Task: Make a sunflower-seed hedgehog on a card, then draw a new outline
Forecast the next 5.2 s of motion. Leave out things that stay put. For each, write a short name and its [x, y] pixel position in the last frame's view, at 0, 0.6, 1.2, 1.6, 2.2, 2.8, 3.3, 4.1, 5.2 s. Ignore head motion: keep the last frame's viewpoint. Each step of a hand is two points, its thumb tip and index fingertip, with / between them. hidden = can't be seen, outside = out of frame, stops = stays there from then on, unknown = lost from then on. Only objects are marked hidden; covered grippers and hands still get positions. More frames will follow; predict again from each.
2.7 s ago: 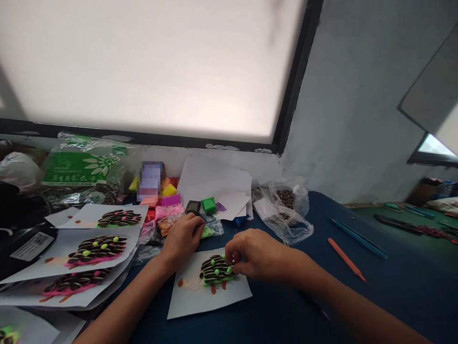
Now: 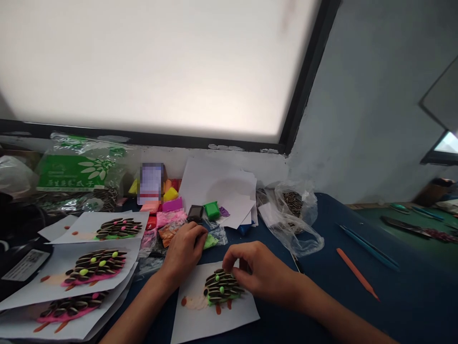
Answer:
left hand: [206, 232]/[209, 238] [206, 232]/[209, 238] [206, 231]/[209, 237] [206, 232]/[209, 237] [206, 232]/[209, 238] [206, 232]/[209, 238] [206, 232]/[209, 238] [207, 232]/[209, 238] [234, 248]/[233, 240]
right hand: [237, 271]/[225, 276] [236, 273]/[226, 271] [233, 268]/[220, 278] [244, 279]/[241, 284] [240, 285]/[239, 286] [235, 281]/[232, 286] [237, 278]/[231, 282] [236, 276]/[229, 282] [231, 246]/[233, 254]

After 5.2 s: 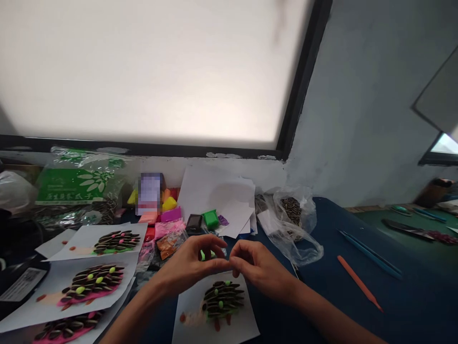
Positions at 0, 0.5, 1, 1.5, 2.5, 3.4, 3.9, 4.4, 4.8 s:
small light-green clay ball: hidden hidden hidden hidden [222, 248] [229, 261] hidden hidden hidden
left hand: [232, 260]/[231, 251] [230, 255]/[224, 261] [216, 242]/[213, 241] [215, 236]/[212, 239] [224, 237]/[226, 246] [237, 265]/[234, 261] [241, 276]/[238, 284] [225, 295]/[234, 293] [234, 289]/[234, 295]
right hand: [229, 258]/[231, 267] [234, 252]/[232, 255] [252, 259]/[246, 264] [243, 251]/[236, 252] [242, 243]/[235, 245] [239, 250]/[237, 251] stops

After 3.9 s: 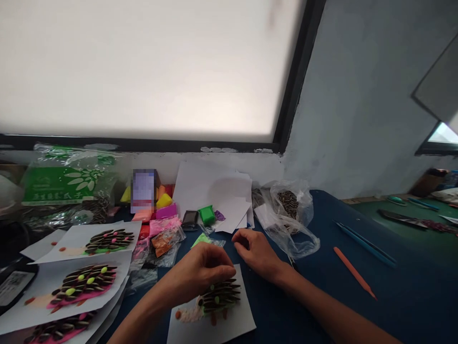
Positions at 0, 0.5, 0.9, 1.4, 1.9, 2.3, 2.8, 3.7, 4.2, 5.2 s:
card with green clay and seed hedgehog: [211, 305] [211, 305] [211, 305] [211, 305] [211, 305] [211, 305] [211, 305] [216, 306] [214, 302] [215, 287]
small light-green clay ball: hidden hidden hidden hidden [226, 288] [226, 288] [226, 288] [229, 282] [228, 281] [228, 265]
small bag of light-green clay: [204, 241] [204, 241] [204, 241] [204, 241] [203, 236] [202, 233] [199, 231] [198, 235] stops
left hand: [236, 271]/[234, 279] [221, 290]/[230, 287] [229, 284]/[230, 289] [223, 292]/[230, 287] [222, 250]/[221, 258] [206, 243]/[208, 247] [208, 238]/[212, 240] [198, 267]/[203, 270] [191, 267]/[195, 270] [198, 253]/[201, 259]
right hand: [236, 244]/[233, 246] [236, 243]/[231, 246] [236, 244]/[231, 246] [236, 244]/[231, 246] [235, 244]/[230, 245] [242, 240]/[236, 243] [235, 242]/[230, 240] [238, 260]/[236, 270] [237, 262]/[236, 270] [238, 255]/[231, 263]

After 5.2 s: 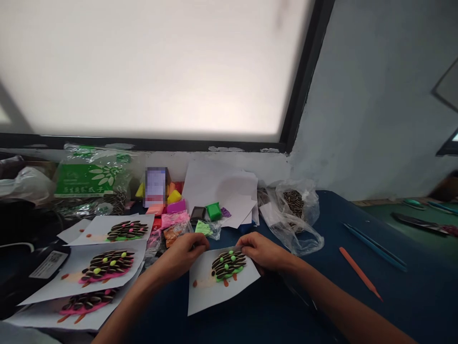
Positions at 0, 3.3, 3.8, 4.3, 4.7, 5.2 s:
card with green clay and seed hedgehog: [221, 276] [86, 275] stops
small light-green clay ball: [233, 258] [110, 260] stops
small bag of light-green clay: [205, 228] [199, 229] [210, 232] [230, 205] [225, 215] [219, 226]
right hand: [243, 249]/[236, 257] [203, 236]/[195, 233] [215, 232]/[218, 247] [231, 212]/[233, 209] [225, 216]/[219, 215] [228, 227]/[224, 228]

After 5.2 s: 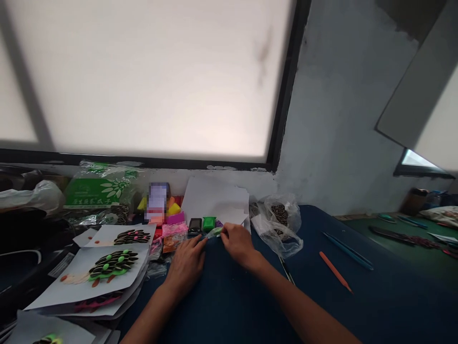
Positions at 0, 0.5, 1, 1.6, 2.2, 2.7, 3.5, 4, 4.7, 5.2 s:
small bag of light-green clay: [215, 231] [218, 232] [199, 233] stops
blank white card: [235, 217] [235, 217] [235, 217] [228, 219] [214, 243] [214, 250] [208, 318] [215, 326] [215, 314] [215, 314]
left hand: [200, 250]/[207, 239] [212, 255]/[218, 257] [209, 252]/[215, 249] [212, 245]/[215, 247] [201, 236]/[201, 234] [208, 235]/[207, 236] [196, 284]/[199, 283] [197, 296]/[199, 291] [204, 289]/[200, 288] [208, 275]/[214, 278]
right hand: [223, 234]/[219, 235] [226, 231]/[223, 232] [219, 224]/[220, 217] [231, 215]/[228, 218] [215, 293]/[209, 281] unknown

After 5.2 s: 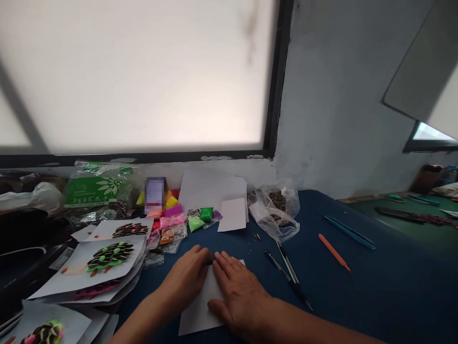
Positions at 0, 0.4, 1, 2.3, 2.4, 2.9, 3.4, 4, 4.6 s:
blank white card: [211, 297] [218, 296] [205, 249] [214, 287] [215, 289] [219, 288] stops
dark ballpoint pen: [286, 277] [286, 277] [286, 277] [286, 277] [286, 277] [286, 277] [286, 277] [278, 275] [271, 273]
left hand: [204, 262]/[211, 264] [200, 272]/[213, 268] [195, 260]/[207, 263] [215, 314]/[217, 264] [215, 317]/[216, 267] [221, 310]/[223, 265] [217, 304]/[217, 259] [222, 310]/[224, 268] [215, 297]/[222, 268]
right hand: [209, 299]/[213, 260] [228, 268]/[225, 267] [232, 247]/[229, 258] [214, 282]/[214, 255] [214, 286]/[214, 257] [218, 278]/[216, 253] [218, 282]/[216, 254] [258, 254]/[257, 254] [253, 252]/[258, 259]

